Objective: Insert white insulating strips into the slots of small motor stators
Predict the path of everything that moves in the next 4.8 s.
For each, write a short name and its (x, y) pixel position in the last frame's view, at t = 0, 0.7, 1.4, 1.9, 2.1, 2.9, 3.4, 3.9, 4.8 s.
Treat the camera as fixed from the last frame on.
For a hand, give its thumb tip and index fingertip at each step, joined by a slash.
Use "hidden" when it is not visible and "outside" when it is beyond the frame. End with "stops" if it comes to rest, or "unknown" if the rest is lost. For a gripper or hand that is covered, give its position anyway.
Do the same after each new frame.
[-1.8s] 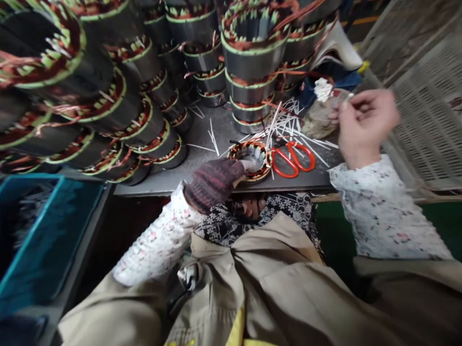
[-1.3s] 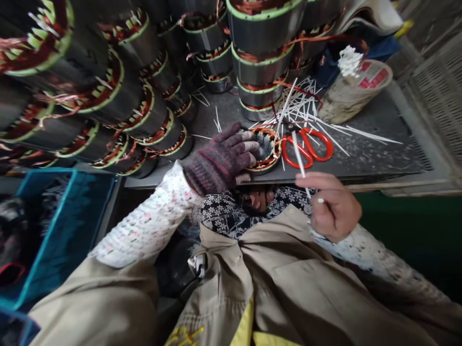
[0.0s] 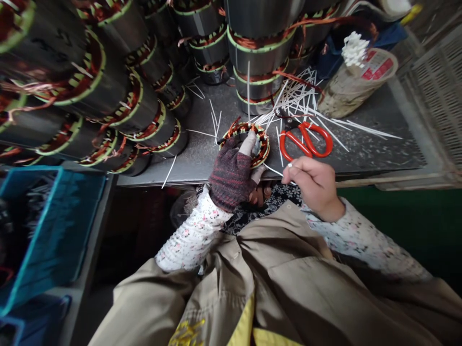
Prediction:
small copper-wound motor stator: (245, 147) (245, 146) (245, 148) (243, 147) (249, 149) (248, 153) (247, 151) (245, 152) (217, 126)
small copper-wound motor stator: (261, 15) (261, 15) (261, 15) (261, 15) (261, 15) (261, 15) (261, 15) (261, 15) outside
red-handled scissors: (302, 137) (302, 137) (302, 137) (302, 137) (302, 141) (304, 154) (308, 167) (298, 174) (319, 142)
white insulating strip: (274, 170) (267, 166) (265, 164) (267, 167) hidden hidden hidden hidden hidden
left hand: (263, 166)/(259, 133) (262, 165)/(254, 133) (261, 163)/(266, 157) (261, 164)/(255, 166) (266, 168)/(256, 168) (259, 179)/(254, 165) (259, 179)/(256, 165) (258, 177)/(253, 161) (283, 20)/outside
right hand: (290, 168)/(289, 186) (275, 163)/(274, 174) (261, 163)/(270, 172) (291, 164)/(297, 185) (281, 127)/(286, 150) (300, 151)/(293, 132) (295, 161)/(288, 147) (291, 173)/(285, 160) (311, 151)/(303, 145)

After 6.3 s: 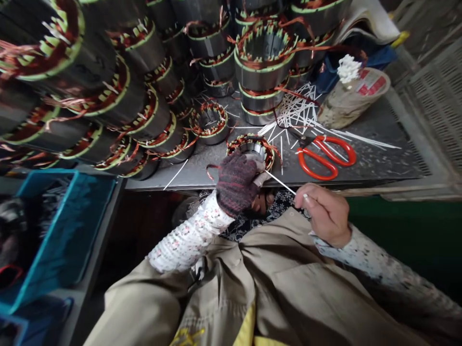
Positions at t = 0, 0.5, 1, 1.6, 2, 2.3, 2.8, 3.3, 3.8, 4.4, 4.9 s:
small copper-wound motor stator: (250, 158) (249, 158) (249, 158) (246, 158) (247, 157) (258, 159) (261, 160) (265, 158) (254, 155) stops
white insulating strip: (282, 184) (279, 183) (271, 169) (262, 171) (279, 173) (271, 139) hidden hidden hidden hidden hidden
white insulating strip: hidden hidden hidden hidden hidden hidden hidden hidden (332, 131) (280, 172) (278, 168)
left hand: (269, 172)/(263, 169) (268, 174)/(261, 146) (261, 166)/(263, 153) (262, 172)/(268, 167) (265, 172)/(255, 141) (278, 182)/(257, 146) (252, 173)/(257, 164) (252, 181)/(265, 174) (269, 176)/(266, 170) (272, 172)/(265, 143) (269, 165)/(274, 160)
right hand: (304, 197)/(300, 212) (299, 192)/(297, 208) (273, 170)/(268, 177) (263, 174)/(276, 188) (297, 167)/(306, 188) (275, 144)/(271, 155) (264, 179)/(267, 176) (329, 121)/(333, 129) (334, 132)/(323, 132) (293, 186)/(288, 192) (285, 172)/(278, 182)

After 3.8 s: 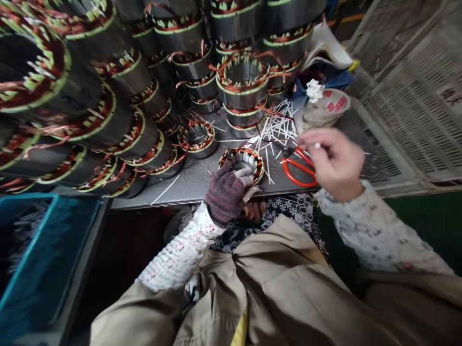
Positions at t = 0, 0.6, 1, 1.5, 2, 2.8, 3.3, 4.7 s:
small copper-wound motor stator: (241, 169) (241, 170) (241, 170) (242, 169) (243, 170) (253, 169) (252, 166) (240, 174)
white insulating strip: (307, 146) (266, 184) (263, 180) (258, 182) (272, 183) hidden hidden hidden
white insulating strip: hidden hidden hidden hidden hidden hidden (318, 101) (269, 197)
left hand: (257, 187)/(254, 182) (259, 184)/(250, 157) (255, 177)/(260, 173) (257, 182)/(262, 173) (260, 182)/(256, 183) (248, 180)/(247, 180) (249, 186)/(248, 181) (255, 190)/(249, 168)
right hand: (308, 147)/(299, 146) (279, 196)/(275, 202) (270, 184)/(265, 193) (259, 181)/(268, 190) (285, 180)/(292, 198) (262, 188)/(252, 186) (314, 104)/(319, 106) (285, 200)/(284, 213)

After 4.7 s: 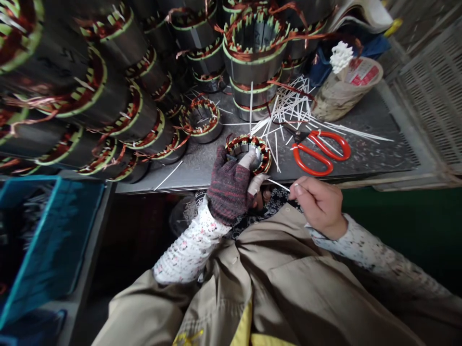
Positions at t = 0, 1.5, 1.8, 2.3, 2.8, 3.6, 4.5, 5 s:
white insulating strip: (279, 185) (280, 185) (281, 185) (270, 173) (267, 175) (268, 178) (265, 168) hidden
left hand: (263, 177)/(258, 152) (259, 178)/(258, 150) (258, 178)/(259, 150) (255, 173)/(255, 144) (257, 175)/(253, 142) (261, 176)/(268, 169) (259, 172)/(256, 147) (270, 186)/(253, 174)
right hand: (296, 188)/(294, 202) (301, 187)/(297, 205) (299, 189)/(295, 204) (275, 173)/(268, 181) (270, 173)/(267, 180) (264, 175)/(272, 184) (279, 127)/(279, 153) (323, 156)/(311, 139)

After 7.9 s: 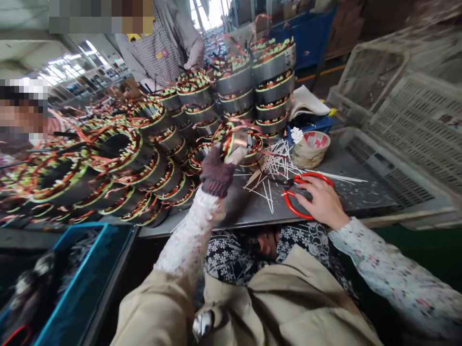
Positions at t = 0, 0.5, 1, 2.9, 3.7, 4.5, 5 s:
red-handled scissors: (302, 192) (291, 192) stops
white insulating strip: hidden (302, 138) hidden hidden (255, 210) (253, 216) (253, 216)
right hand: (295, 192)/(293, 188) (300, 143)/(304, 145) unknown

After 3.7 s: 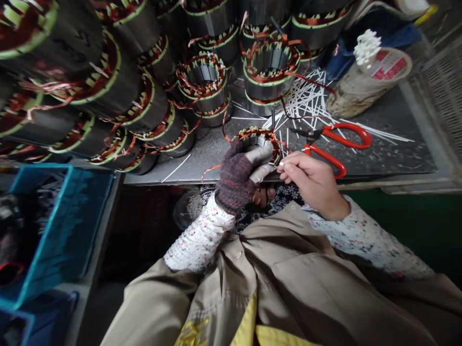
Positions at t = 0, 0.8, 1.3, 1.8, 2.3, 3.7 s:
white insulating strip: (276, 165) (272, 172) (275, 173) (297, 158) hidden hidden
left hand: (272, 166)/(271, 146) (273, 169)/(281, 161) (274, 170)/(278, 160) (281, 171)/(269, 137) (254, 176)/(262, 163) (274, 170)/(272, 141)
right hand: (283, 164)/(280, 177) (278, 173)/(278, 184) (280, 172)/(292, 188) (315, 137)/(318, 163) (266, 176)/(268, 176) (312, 204)/(307, 210)

